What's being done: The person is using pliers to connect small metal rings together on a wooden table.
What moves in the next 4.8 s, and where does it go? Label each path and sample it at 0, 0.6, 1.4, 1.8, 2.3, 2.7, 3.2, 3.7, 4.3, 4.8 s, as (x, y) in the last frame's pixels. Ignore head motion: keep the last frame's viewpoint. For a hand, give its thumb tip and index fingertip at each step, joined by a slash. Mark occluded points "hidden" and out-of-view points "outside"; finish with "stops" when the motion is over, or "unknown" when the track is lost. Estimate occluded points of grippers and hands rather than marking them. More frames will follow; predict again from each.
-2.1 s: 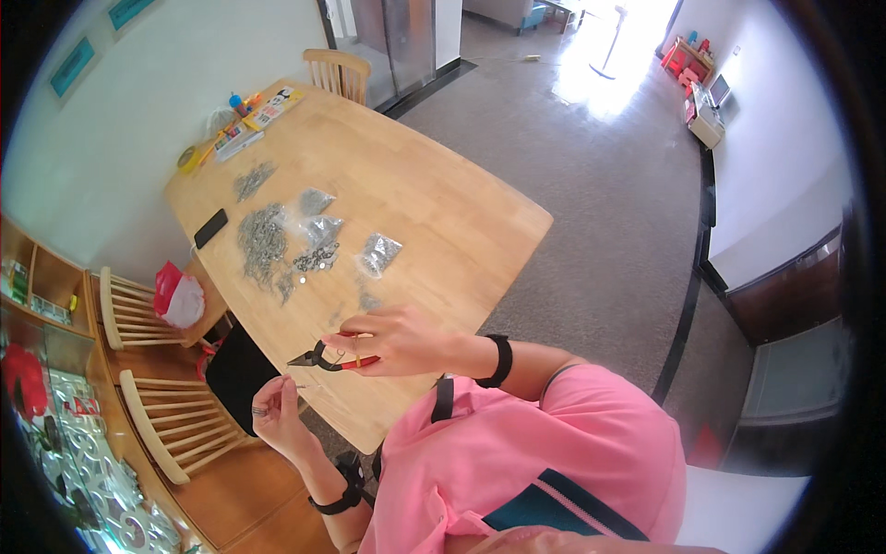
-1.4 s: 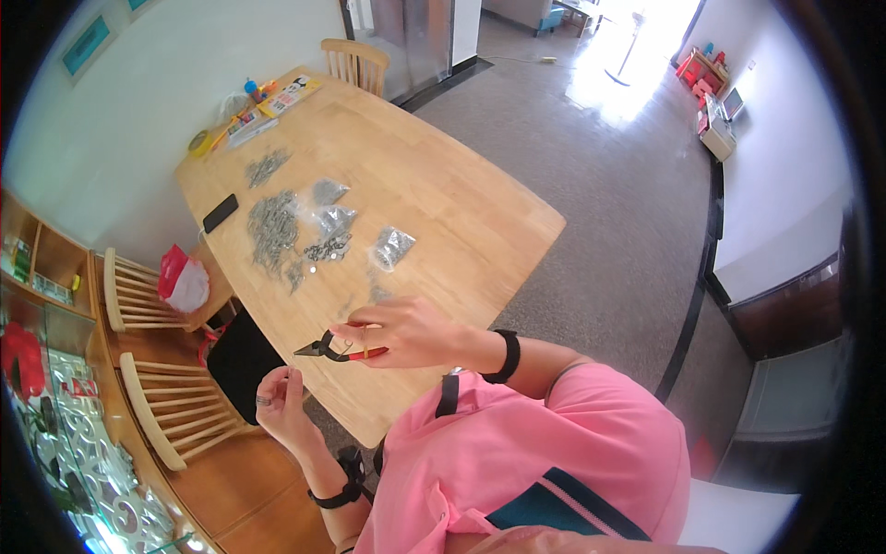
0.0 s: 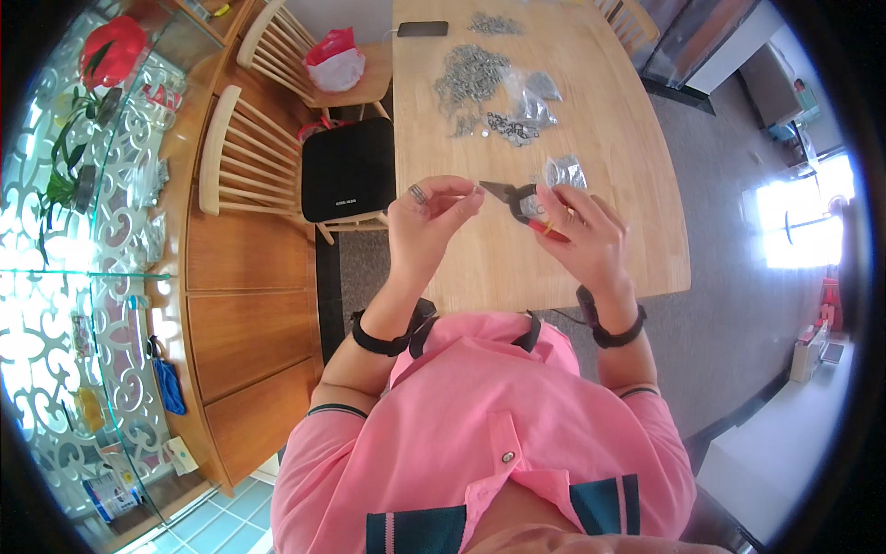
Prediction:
red-handled pliers: (523, 204) (572, 256) (586, 302) (570, 273) (508, 234) (493, 218) (499, 217) (503, 219) (512, 220) (505, 218)
thin silver chain piece: (476, 191) (544, 229) (566, 271) (543, 246) (473, 216) (452, 196) (461, 194) (461, 194) (472, 202) (462, 204)
small black ring charm: hidden hidden hidden (503, 167) (455, 190) (443, 182) (457, 180) (460, 186) (472, 197) hidden
left hand: (475, 197)/(467, 183) (460, 203)/(458, 200) (487, 141)/(479, 140) (507, 174)/(500, 172) (455, 195)/(452, 183) (439, 184)/(451, 174) (451, 182)/(462, 177) (456, 188)/(467, 184) (467, 208)/(475, 180) (471, 214)/(468, 185)
right hand: (546, 222)/(538, 189) (572, 276)/(585, 243) (582, 325)/(601, 295) (570, 296)/(584, 261) (520, 258)/(522, 218) (506, 250)/(507, 204) (513, 249)/(518, 202) (511, 258)/(517, 207) (534, 248)/(531, 212) (531, 245)/(524, 210)

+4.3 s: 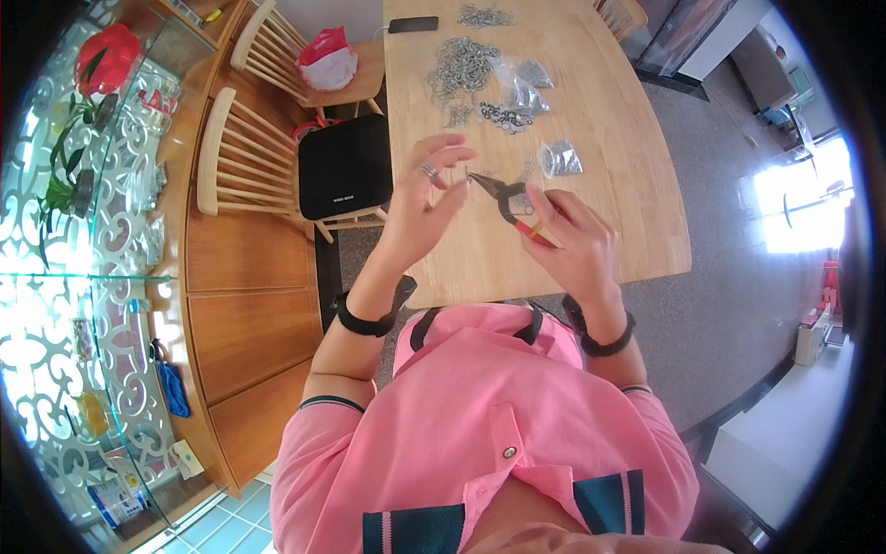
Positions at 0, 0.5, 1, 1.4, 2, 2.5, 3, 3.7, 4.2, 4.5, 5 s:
red-handled pliers: (509, 199) (502, 197) (502, 200) (501, 197) (508, 203) (518, 206) (496, 196) (519, 177) stops
thin silver chain piece: (468, 183) (459, 186) (458, 187) (458, 184) (462, 187) (447, 215) (405, 226) (398, 243) (403, 241) (407, 241) (433, 228)
small black ring charm: (468, 179) hidden hidden hidden (464, 182) (428, 202) (398, 220) (393, 240) (399, 239) (403, 239) (430, 225)
left hand: (464, 189)/(471, 161) (468, 197)/(464, 167) (468, 199)/(458, 174) (467, 194)/(456, 169) (451, 187)/(453, 174) (441, 207)/(440, 204) (400, 220)/(401, 216) (394, 241)/(391, 239) unknown
right hand: (532, 227)/(527, 189) (529, 224)/(520, 187) (523, 232)/(518, 187) (518, 233)/(516, 186) (518, 240)/(517, 194) (526, 229)/(529, 203) (498, 209)/(505, 192) (519, 192)/(529, 175) (515, 194)/(528, 193) (518, 193)/(527, 185) (536, 197)/(529, 177)

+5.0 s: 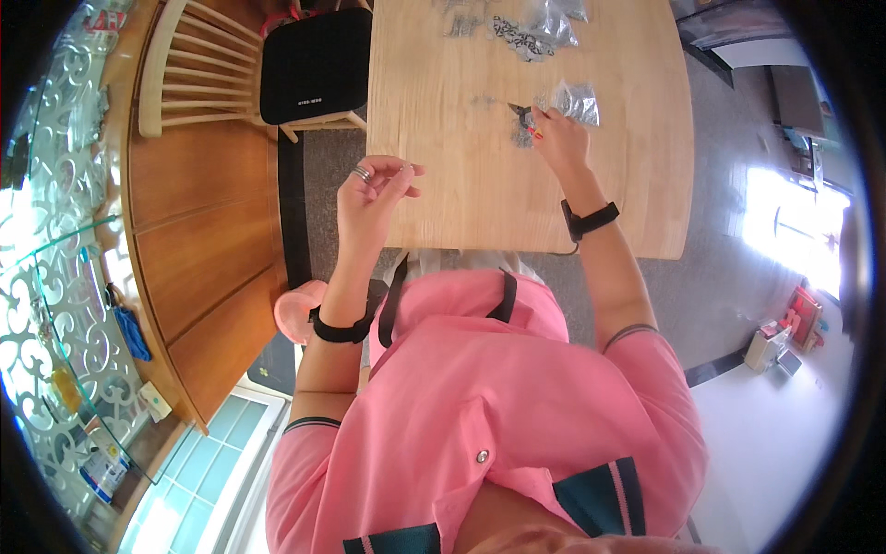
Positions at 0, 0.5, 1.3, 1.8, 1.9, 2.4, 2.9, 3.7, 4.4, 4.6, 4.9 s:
red-handled pliers: (525, 115) (506, 127) (521, 158) (517, 162) (518, 163) (547, 182) (556, 198) (555, 207) (561, 196) (550, 193) (539, 185)
thin silver chain piece: (413, 170) (436, 159) (459, 123) (451, 116) (451, 119) (462, 168) (471, 208) (478, 208) (486, 173) (476, 208) (475, 162)
small black ring charm: (408, 166) (432, 154) hidden hidden hidden (457, 171) (472, 199) hidden hidden hidden hidden
left hand: (405, 170)/(405, 166) (430, 155)/(429, 148) (443, 131)/(450, 120) (441, 115)/(449, 103) (442, 120)/(451, 107) (442, 133)/(457, 149) (457, 155)/(461, 173) (469, 159)/(474, 183) (485, 166)/(488, 155) (480, 160)/(483, 148) (474, 147)/(476, 132)
right hand: (538, 136)/(535, 111) (531, 155)/(522, 120) (555, 203)/(556, 163) (548, 206)/(562, 168) (550, 209)/(565, 173) (582, 214)/(592, 191) (592, 219)/(595, 205) (596, 221)/(592, 209) (584, 228)/(600, 202) (571, 226)/(593, 201) (556, 222)/(584, 190)

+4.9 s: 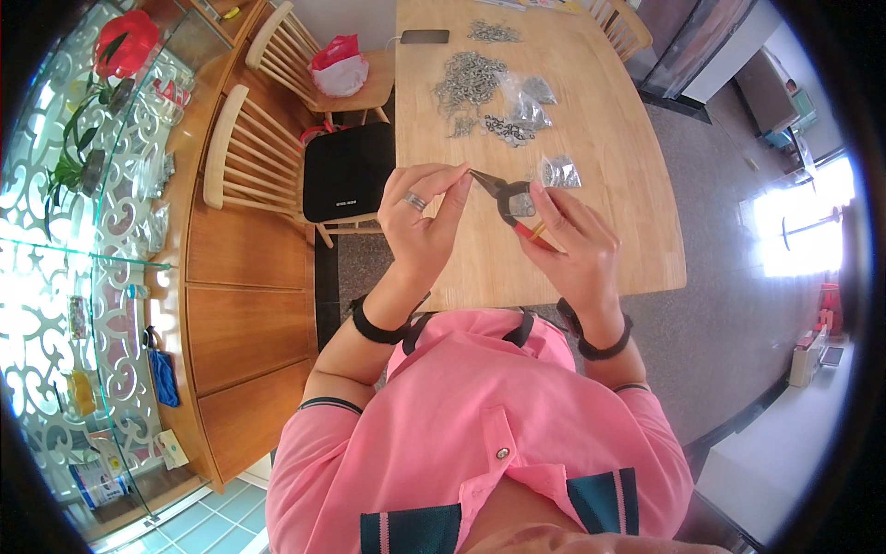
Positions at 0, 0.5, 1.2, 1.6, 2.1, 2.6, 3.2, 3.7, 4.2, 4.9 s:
red-handled pliers: (509, 198) (517, 190) (516, 188) (553, 205) (615, 290) (618, 300) (528, 217) (491, 220) (492, 210) (486, 205)
thin silver chain piece: (465, 187) (467, 188) (461, 199) (495, 194) (579, 256) (591, 268) (492, 196) (445, 209) (454, 195) (444, 183)
small black ring charm: hidden (464, 179) (465, 185) (513, 189) (597, 262) (603, 273) (494, 195) (446, 208) (455, 192) hidden
small silver earring hook: hidden hidden hidden hidden hidden hidden (479, 172) (413, 167) (424, 169) (430, 164)
left hand: (463, 178)/(462, 166) (457, 182)/(460, 167) (454, 179)/(461, 177) (475, 184)/(481, 173) (463, 154)/(460, 155) (463, 147)/(458, 150) (462, 178)/(468, 171) (403, 198)/(407, 177) (426, 174)/(424, 159) (429, 170)/(419, 158)
right hand: (532, 229)/(532, 186) (547, 210)/(539, 178) (549, 194)/(534, 175) (560, 228)/(567, 193) (607, 310)/(629, 283) (609, 322)/(631, 295) (536, 244)/(542, 203) (504, 244)/(501, 201) (507, 243)/(507, 193) (501, 241)/(499, 186)

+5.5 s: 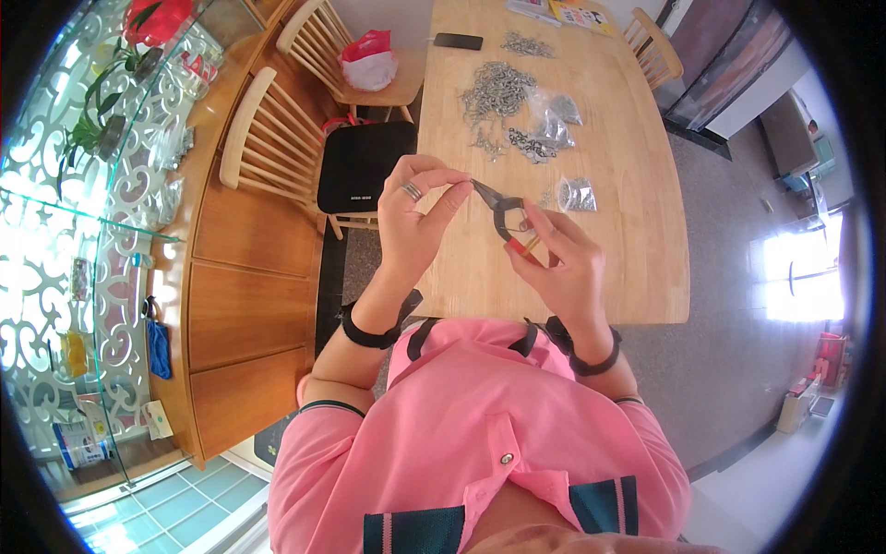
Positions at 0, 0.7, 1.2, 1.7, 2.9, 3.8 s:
red-handled pliers: (505, 215) (503, 212) (504, 213) (501, 210) (509, 250) (522, 216)
thin silver chain piece: (468, 184) (460, 203) (462, 200) (460, 198) (462, 229) (456, 247)
small silver earring hook: (467, 179) hidden hidden hidden (474, 237) (462, 246)
left hand: (464, 189)/(461, 177) (463, 204)/(470, 170) (467, 205)/(456, 180) (469, 208)/(456, 178) (445, 224)/(442, 221) (444, 259)/(444, 252)
right hand: (518, 250)/(523, 200) (535, 241)/(525, 203) (525, 246)/(522, 195) (521, 244)/(519, 194) (521, 275)/(519, 239) (520, 231)/(532, 216)

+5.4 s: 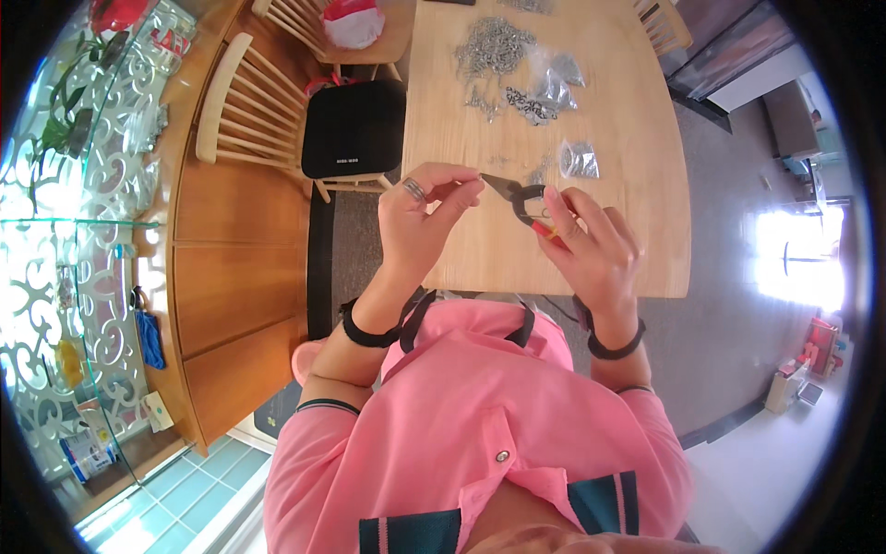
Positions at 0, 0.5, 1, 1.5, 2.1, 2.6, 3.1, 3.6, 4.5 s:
red-handled pliers: (523, 199) (532, 206) (534, 202) (539, 202) (546, 206) (560, 226) (599, 300) (605, 318) (550, 192)
thin silver chain piece: (476, 181) (484, 187) (473, 214) (469, 218) (466, 226) (520, 198) (571, 261) (589, 289) (506, 168)
small black ring charm: hidden hidden hidden hidden hidden hidden (576, 262) (559, 233) (511, 162)
left hand: (468, 187)/(469, 174) (473, 187)/(477, 174) (465, 184)/(472, 168) (469, 185)/(479, 176) (482, 196)/(488, 195) (490, 168)/(492, 163) (528, 154)/(524, 150) (546, 150)/(538, 144) (499, 150)/(507, 141)
right hand: (550, 224)/(546, 188) (565, 231)/(558, 200) (571, 218)/(558, 195) (584, 209)/(560, 198) (587, 206)/(563, 197) (565, 248)/(577, 221) (594, 319)/(614, 302) (598, 334)/(622, 319) (560, 227)/(574, 181)

